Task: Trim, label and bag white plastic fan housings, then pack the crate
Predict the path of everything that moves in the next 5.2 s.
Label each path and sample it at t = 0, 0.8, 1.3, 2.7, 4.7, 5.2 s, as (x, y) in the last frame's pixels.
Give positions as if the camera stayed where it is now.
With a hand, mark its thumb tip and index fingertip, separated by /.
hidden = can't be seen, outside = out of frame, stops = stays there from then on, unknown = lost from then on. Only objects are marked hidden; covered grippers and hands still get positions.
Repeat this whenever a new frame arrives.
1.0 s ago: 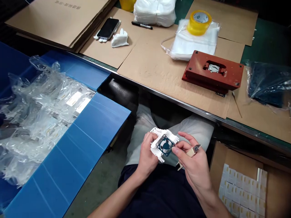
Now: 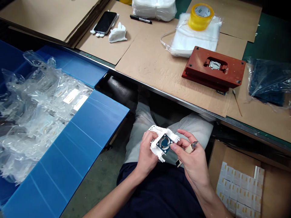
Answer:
white plastic fan housing: (163, 142) (162, 140) (176, 125) (236, 33) hidden hidden
slim trimming knife: (188, 151) (201, 149) (222, 147) hidden hidden (236, 2)
clear plastic bag: hidden hidden hidden hidden (186, 35) (197, 20)
left hand: (165, 143)/(159, 145) (164, 145)/(159, 141) (176, 127)/(171, 116) (162, 118)/(162, 117) unknown
right hand: (173, 144)/(178, 131) (187, 137)/(189, 128) (213, 145)/(206, 118) (253, 38)/(241, 9) (191, 38)/(193, 42) outside

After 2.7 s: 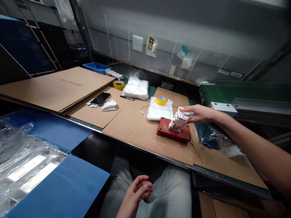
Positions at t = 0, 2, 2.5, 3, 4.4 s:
white plastic fan housing: (179, 120) hidden hidden (137, 204) outside
slim trimming knife: hidden hidden (176, 103) (170, 151) outside
clear plastic bag: hidden (157, 111) (162, 106) (173, 136) (181, 199)
right hand: (186, 124)/(178, 111) (160, 112)/(162, 114) (169, 97)/(170, 99) (157, 152)/(157, 154) (186, 216)/outside

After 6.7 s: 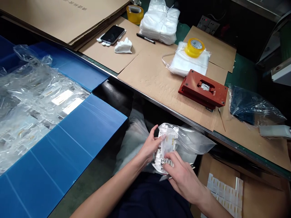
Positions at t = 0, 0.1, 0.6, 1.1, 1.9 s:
white plastic fan housing: (165, 148) (164, 147) (161, 145) (170, 144) (159, 143)
slim trimming knife: (182, 171) (180, 172) (182, 175) (185, 160) (183, 164)
clear plastic bag: (182, 144) (176, 144) (166, 140) (167, 138) (160, 152)
left hand: (166, 134)/(157, 126) (166, 134)/(157, 124) (149, 128)/(151, 126) (153, 145)/(155, 146) (156, 134)/(163, 140)
right hand: (172, 173)/(166, 172) (175, 171)/(169, 173) (171, 169)/(169, 171) (175, 152)/(175, 151) (169, 160)/(166, 158)

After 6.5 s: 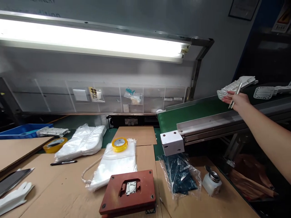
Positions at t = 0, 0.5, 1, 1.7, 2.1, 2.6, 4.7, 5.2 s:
slim trimming knife: (236, 96) outside outside outside outside outside hidden hidden
white plastic fan housing: (236, 87) (108, 206) hidden hidden hidden hidden hidden hidden
right hand: (228, 92)/(225, 92) outside/(134, 210) unknown

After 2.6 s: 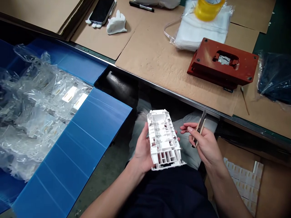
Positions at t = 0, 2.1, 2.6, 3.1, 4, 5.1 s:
slim trimming knife: (199, 128) (187, 150) (187, 149) (188, 136) (179, 149) (184, 141)
white plastic fan housing: (163, 140) hidden hidden (143, 136) (164, 147) (164, 144)
right hand: (188, 127)/(184, 126) (195, 156)/(182, 148) (194, 156)/(182, 147) (197, 145)/(189, 136) (177, 178)/(162, 173) (177, 167)/(169, 155)

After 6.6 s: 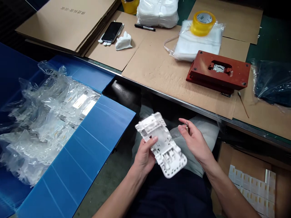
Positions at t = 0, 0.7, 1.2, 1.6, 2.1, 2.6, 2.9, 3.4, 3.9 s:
slim trimming knife: (187, 127) (187, 143) (186, 143) (186, 141) (183, 142) (182, 150) (186, 158) (189, 148) (216, 122)
white plastic fan housing: (161, 144) (136, 131) (135, 131) (136, 130) (135, 130) (134, 130) (127, 126) (139, 126) (167, 158)
left hand: (158, 137)/(158, 130) (144, 135)/(134, 115) (143, 136)/(130, 118) (144, 137)/(135, 117) (144, 135)/(136, 118) (143, 136)/(133, 118) (139, 131)/(128, 113) (136, 125)/(141, 114) (150, 128)/(177, 141)
right hand: (179, 126)/(178, 120) (179, 148)/(181, 128) (177, 146)/(180, 130) (178, 146)/(180, 129) (172, 154)/(178, 132) (171, 154)/(173, 138) (175, 153)/(168, 146) (180, 149)/(181, 141) (195, 135)/(186, 122)

